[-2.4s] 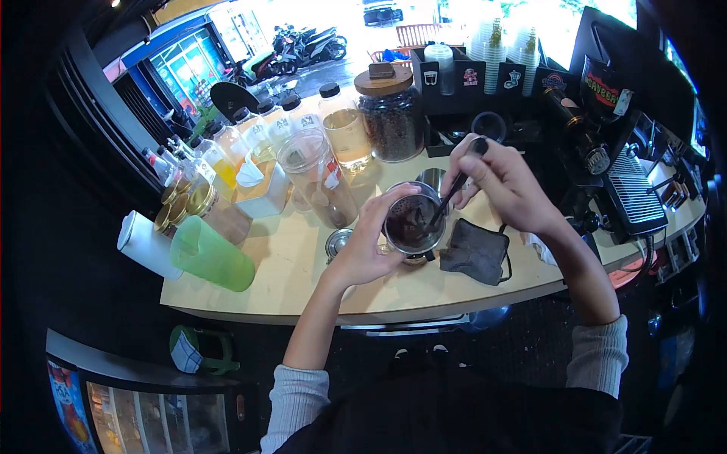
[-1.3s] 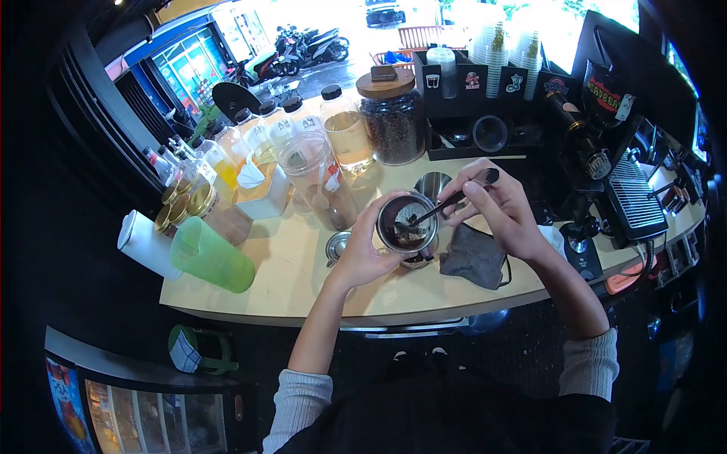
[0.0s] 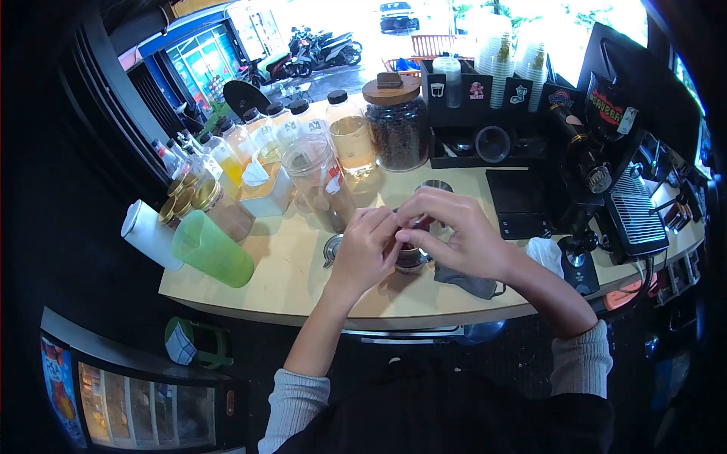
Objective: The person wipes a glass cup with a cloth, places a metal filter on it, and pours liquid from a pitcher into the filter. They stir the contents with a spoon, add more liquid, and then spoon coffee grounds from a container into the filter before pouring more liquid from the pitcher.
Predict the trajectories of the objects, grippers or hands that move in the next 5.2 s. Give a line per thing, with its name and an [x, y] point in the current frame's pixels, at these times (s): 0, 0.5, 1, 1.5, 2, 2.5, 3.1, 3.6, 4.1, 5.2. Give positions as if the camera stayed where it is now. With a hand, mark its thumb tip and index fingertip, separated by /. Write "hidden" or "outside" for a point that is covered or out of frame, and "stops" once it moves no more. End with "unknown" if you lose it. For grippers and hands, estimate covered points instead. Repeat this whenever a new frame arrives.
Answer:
long metal spoon: hidden [371, 230] [369, 237] [362, 214] [359, 214] [356, 216] [352, 223] [350, 228] stops
stainless steel pitcher: [434, 188] [435, 202] [450, 207] [439, 193] [421, 197] [418, 200] [431, 212] [435, 202] [425, 196] [421, 190]
left hand: [407, 231]/[406, 214] [379, 226]/[381, 212] [377, 230]/[378, 218] [369, 212]/[372, 198] [368, 213]/[370, 199] [365, 211]/[367, 197] [361, 219]/[364, 206] [360, 224]/[362, 212] [363, 226]/[366, 215] [355, 226]/[358, 213]
right hand: [405, 239]/[405, 221] [455, 201]/[457, 197] [469, 195]/[469, 205] [454, 177]/[465, 181] [431, 180]/[443, 180] [425, 186]/[443, 182] [442, 199]/[458, 196] [446, 188]/[462, 183] [434, 178]/[450, 172] [427, 176]/[443, 167]

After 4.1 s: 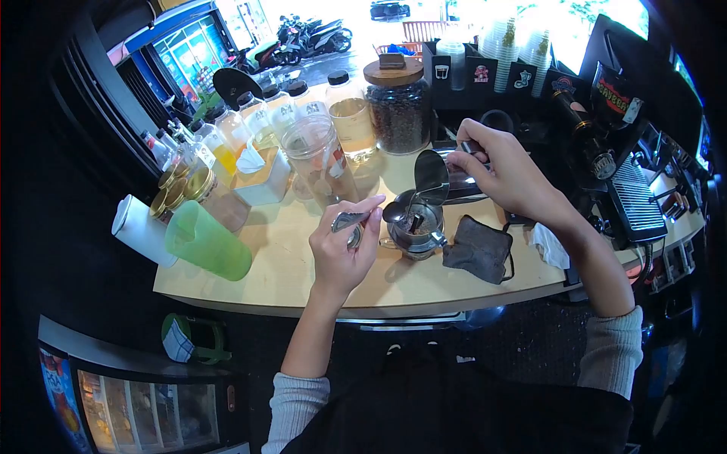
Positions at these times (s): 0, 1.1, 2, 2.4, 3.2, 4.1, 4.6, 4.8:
metal coffee drip filter: [416, 225] [416, 225] [416, 225] [416, 225] [416, 218] [415, 210] [419, 213] [410, 201]
long metal spoon: [366, 216] [362, 218] [368, 213] [373, 218] [467, 209] [463, 204] [450, 187] [453, 178]
stainless steel pitcher: [446, 177] [443, 171] [465, 188] [451, 188] stops
left hand: [377, 210]/[380, 198] [369, 210]/[372, 196] [382, 206]/[382, 195] [390, 210]/[390, 199] [421, 246]/[394, 188] [414, 244]/[418, 184] [418, 245]/[420, 183] [418, 230]/[401, 173]
right hand: [453, 159]/[469, 153] [445, 157]/[461, 147] [480, 172]/[486, 177] [474, 181]/[475, 187] [463, 216]/[455, 205] [490, 184]/[474, 192] [460, 168]/[450, 173] [485, 143]/[468, 148]

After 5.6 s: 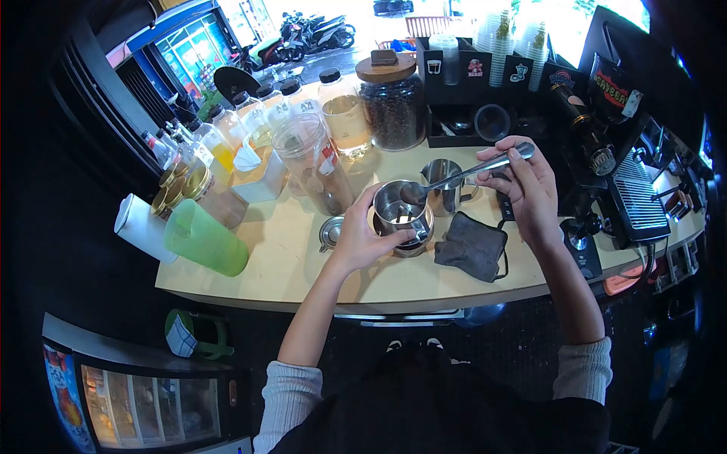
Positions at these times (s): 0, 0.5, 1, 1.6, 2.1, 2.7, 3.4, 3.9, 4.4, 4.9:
long metal spoon: [463, 174] [466, 176] [364, 217] [372, 238] stops
clear plastic jar of coffee grounds: [314, 163] [314, 163] [314, 163] [308, 163] [309, 168] [316, 211] [315, 215] [325, 211] [327, 207] [320, 185]
white plastic spoon: hidden hidden hidden hidden hidden [300, 219] [292, 231] [307, 228] [333, 211] [420, 191]
left hand: [412, 237]/[390, 185] [417, 244]/[393, 194] [315, 212]/[299, 190] [331, 177]/[287, 153] [333, 194]/[289, 161] [343, 224]/[293, 187] [348, 226]/[296, 186] [348, 224]/[300, 183] [351, 219]/[300, 179] [348, 210]/[299, 171]
right hand: [515, 147]/[496, 145] [516, 157]/[500, 155] [371, 253]/[349, 231] [354, 271]/[347, 251] [351, 266]/[348, 250] [323, 242]/[327, 237] [321, 248]/[319, 242] [336, 227]/[339, 227] [370, 216]/[374, 217] [457, 202]/[458, 203]

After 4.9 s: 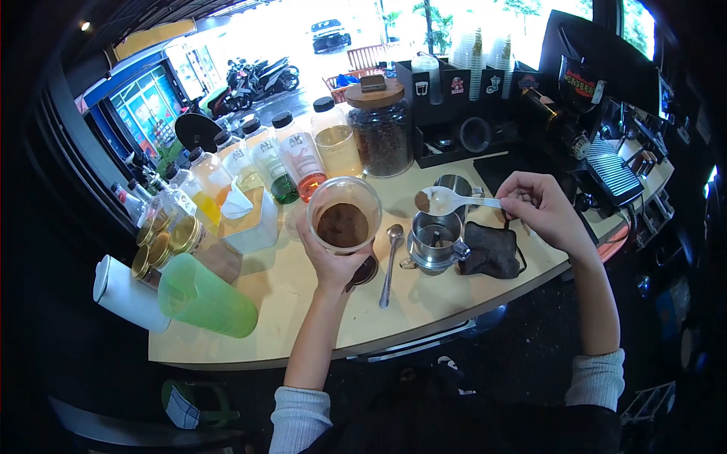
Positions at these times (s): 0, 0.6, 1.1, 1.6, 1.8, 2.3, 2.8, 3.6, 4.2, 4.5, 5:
stainless steel pitcher: [453, 191] [453, 191] [453, 191] [453, 191] [453, 191] [453, 191] [453, 191] [452, 196] [476, 183] [477, 187] [471, 190]
clear plastic jar of coffee grounds: [343, 217] [338, 214] [337, 213] [340, 214] [341, 213] [331, 207] [326, 201] stops
white plastic spoon: [463, 201] [474, 216] [475, 226] [467, 215] [418, 193] hidden hidden hidden hidden hidden hidden
left hand: [373, 239]/[316, 205] [369, 237]/[311, 203] [370, 235]/[311, 201] [368, 236]/[311, 204] [369, 239]/[312, 203] [366, 231]/[304, 206] [355, 222]/[298, 203] [418, 240]/[369, 199] [444, 271]/[417, 207] stops
right hand: [502, 203]/[500, 205] [505, 219]/[505, 214] [510, 233]/[508, 226] [508, 223]/[504, 217] [471, 201]/[467, 191] [345, 204]/[333, 193] [397, 193]/[391, 177] [476, 194]/[477, 192] [496, 164]/[501, 168] [489, 168]/[499, 168] [476, 177]/[490, 171]

